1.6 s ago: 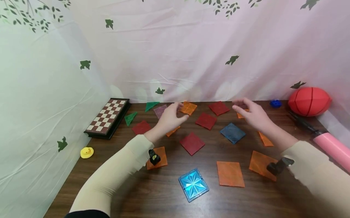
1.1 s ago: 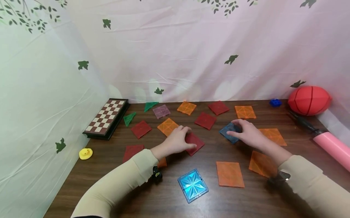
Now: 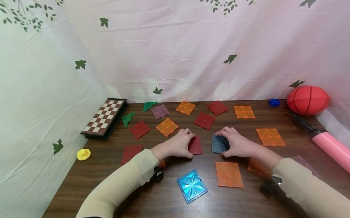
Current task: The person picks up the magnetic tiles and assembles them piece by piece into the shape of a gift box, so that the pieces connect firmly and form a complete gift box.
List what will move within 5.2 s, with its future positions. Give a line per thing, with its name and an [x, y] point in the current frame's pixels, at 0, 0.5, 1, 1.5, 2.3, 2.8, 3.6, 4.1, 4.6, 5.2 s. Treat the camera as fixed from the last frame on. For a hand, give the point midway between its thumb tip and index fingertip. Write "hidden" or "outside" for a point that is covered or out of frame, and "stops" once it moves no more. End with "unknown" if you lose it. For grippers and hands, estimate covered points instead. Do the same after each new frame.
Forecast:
blue square tile: [221, 144] [212, 145] stops
red square tile: [205, 121] [205, 121] [205, 121] [204, 120] [208, 126] [208, 129] stops
orange square tile: [167, 127] [167, 127] [167, 127] [167, 127] [167, 127] [167, 127] [170, 126] [178, 126] [191, 126] [193, 129]
left hand: [197, 147] [198, 147] [199, 147] [199, 147] [199, 147] [199, 147] [173, 130] [180, 130] [193, 129] [197, 133]
right hand: [221, 146] [212, 146] [211, 137] [208, 122] [211, 128] [211, 129] [212, 144] [213, 144] unknown

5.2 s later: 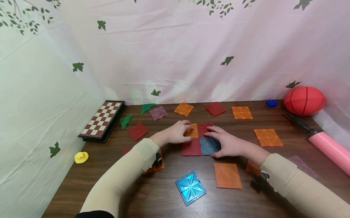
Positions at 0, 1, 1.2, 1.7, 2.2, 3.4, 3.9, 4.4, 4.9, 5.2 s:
orange square tile: [268, 137] [266, 137] [266, 138] [245, 134] [226, 130] [224, 130] stops
orange square tile: [254, 168] [254, 168] [254, 168] [254, 168] [254, 168] [257, 165] [243, 154] [228, 148] stops
left hand: [195, 134] [202, 148] [203, 148] unknown
right hand: [211, 145] [265, 141] [267, 142] [246, 138] [227, 134] [255, 168] [243, 159] [228, 152] [226, 148] [223, 147]

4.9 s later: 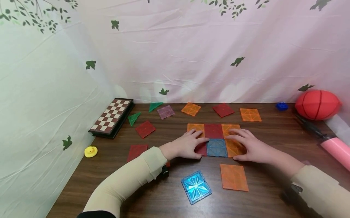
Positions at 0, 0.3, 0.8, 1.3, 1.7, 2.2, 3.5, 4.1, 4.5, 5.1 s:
orange square tile: [168, 164] [168, 164] [168, 164] [162, 158] [163, 157] [174, 144] [180, 146] stops
purple square tile: [166, 112] [166, 112] [166, 112] [166, 112] [166, 112] [166, 112] [169, 111] [169, 112] [176, 121] [178, 129]
left hand: [209, 149] [208, 149] [202, 146] [169, 155] [166, 160] [177, 147] [172, 114] [171, 115] [178, 124] [180, 132]

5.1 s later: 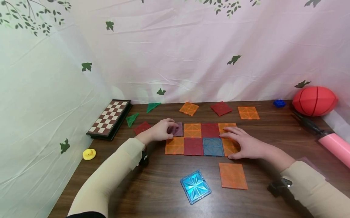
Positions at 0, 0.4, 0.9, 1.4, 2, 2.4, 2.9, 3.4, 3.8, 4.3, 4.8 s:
red square tile: [221, 108] [221, 108] [221, 108] [221, 108] [218, 109] [212, 113] [208, 118] stops
orange square tile: [189, 109] [189, 109] [189, 109] [189, 109] [189, 109] [189, 109] [189, 109] [189, 109] [189, 109] [188, 109] [191, 117]
left hand: [178, 132] [180, 135] [187, 146] stops

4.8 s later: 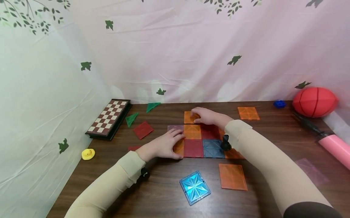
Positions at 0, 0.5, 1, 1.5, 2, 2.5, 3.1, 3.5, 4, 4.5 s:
orange square tile: [233, 177] [233, 177] [233, 177] [233, 177] [235, 178] [222, 173] [217, 171] stops
shiny blue square tile: [195, 188] [195, 188] [195, 188] [195, 188] [195, 188] [195, 188] [195, 188] [198, 189] [193, 183] [195, 171]
left hand: [187, 147] [186, 147] [187, 148] [208, 159] [235, 184] [223, 181] [216, 175] [203, 194] [195, 188] [196, 176]
right hand: [195, 120] [198, 122] [223, 140] unknown

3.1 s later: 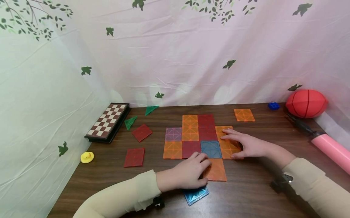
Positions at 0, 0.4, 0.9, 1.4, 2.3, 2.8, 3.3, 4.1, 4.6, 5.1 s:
orange square tile: [223, 132] [223, 132] [223, 132] [223, 132] [223, 132] [223, 132] [224, 130] [221, 128] [218, 126] [218, 126]
orange square tile: [230, 150] [230, 150] [230, 150] [230, 150] [230, 150] [230, 150] [230, 147] [226, 144] [222, 143] [222, 142]
orange square tile: [214, 170] [214, 169] [214, 169] [214, 169] [214, 169] [214, 169] [214, 169] [215, 156] [215, 154] [213, 154]
shiny blue square tile: [195, 193] [196, 188] [191, 182] [193, 171] [199, 173] [199, 173] [199, 172] hidden hidden [191, 154]
left hand: [213, 174] [201, 193] [193, 187] [194, 176] [211, 171] [211, 170] [211, 170] [213, 160] [213, 155] [186, 134]

